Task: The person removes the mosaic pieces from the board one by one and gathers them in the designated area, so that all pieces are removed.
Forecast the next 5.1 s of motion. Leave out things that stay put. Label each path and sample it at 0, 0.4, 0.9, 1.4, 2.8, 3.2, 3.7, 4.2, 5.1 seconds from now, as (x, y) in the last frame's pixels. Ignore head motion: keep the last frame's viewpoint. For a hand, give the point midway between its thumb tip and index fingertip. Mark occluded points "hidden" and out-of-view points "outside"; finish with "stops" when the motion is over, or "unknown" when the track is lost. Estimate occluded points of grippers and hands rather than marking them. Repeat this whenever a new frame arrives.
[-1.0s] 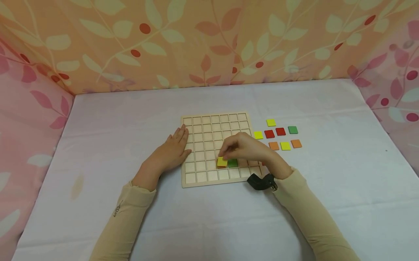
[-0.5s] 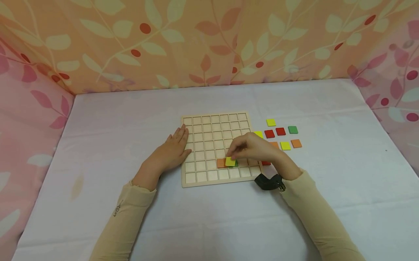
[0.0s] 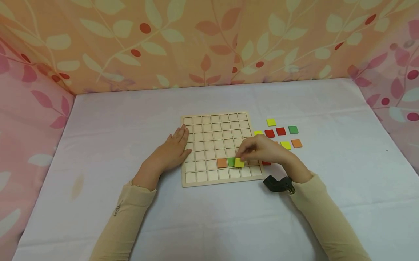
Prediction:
yellow square tile: (239, 163) (246, 163) (257, 164) (266, 164) (279, 160) stops
right hand: (238, 160) (245, 160) (256, 161) (265, 160) (276, 157) (276, 158) (278, 156) (279, 156) (243, 155)

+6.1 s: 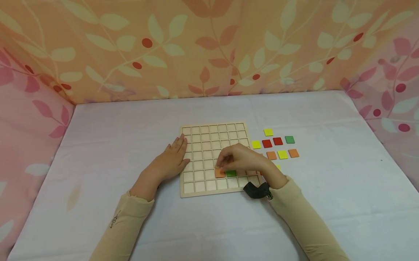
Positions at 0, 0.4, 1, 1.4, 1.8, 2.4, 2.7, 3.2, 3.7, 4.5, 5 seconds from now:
orange square tile: (220, 173) (220, 173) (220, 173) (221, 174) (221, 174) (221, 174) (221, 173) (226, 171) (233, 169) (241, 169) (245, 170)
right hand: (219, 170) (217, 173) (216, 174) (217, 174) (218, 173) (219, 172) (219, 171) (224, 169) (230, 167) (240, 167) (245, 168)

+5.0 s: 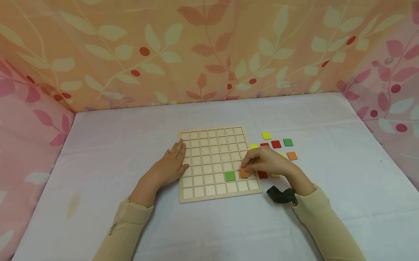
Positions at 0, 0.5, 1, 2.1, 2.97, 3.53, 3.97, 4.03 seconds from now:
orange square tile: (244, 173) (247, 173) (255, 173) (267, 169) (284, 169) (287, 170) stops
right hand: (243, 171) (246, 171) (253, 171) (267, 168) (282, 167) stops

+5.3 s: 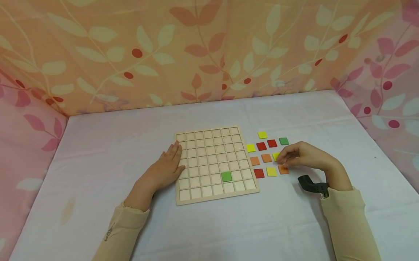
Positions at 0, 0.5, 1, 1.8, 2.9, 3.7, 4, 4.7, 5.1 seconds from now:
right hand: (281, 165) (277, 164) (266, 163) (248, 163) (231, 172) (225, 175) stops

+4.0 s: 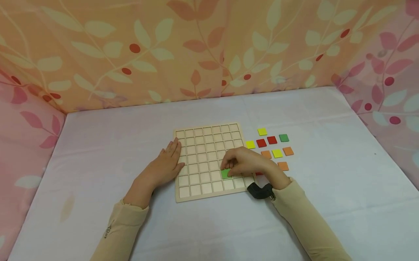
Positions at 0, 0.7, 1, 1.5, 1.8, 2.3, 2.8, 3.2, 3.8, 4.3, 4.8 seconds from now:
green square tile: (226, 174) (226, 174) (226, 174) (226, 174) (227, 174) (227, 174) (226, 173) (229, 172) (236, 169) (244, 168) (249, 166)
right hand: (224, 174) (225, 175) (225, 174) (224, 174) (224, 174) (224, 173) (224, 170) (226, 170) (234, 167) (241, 166) (247, 164)

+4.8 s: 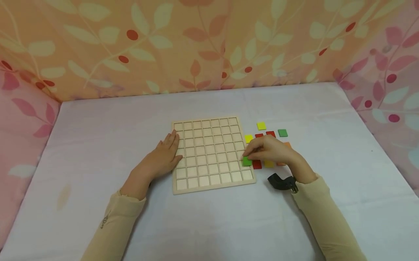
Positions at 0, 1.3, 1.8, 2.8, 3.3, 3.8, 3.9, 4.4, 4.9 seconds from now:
green square tile: (247, 161) (261, 158) (265, 157) (276, 158) (285, 159) (292, 159) stops
right hand: (246, 159) (260, 155) (264, 154) (274, 155) (283, 155) (289, 156) stops

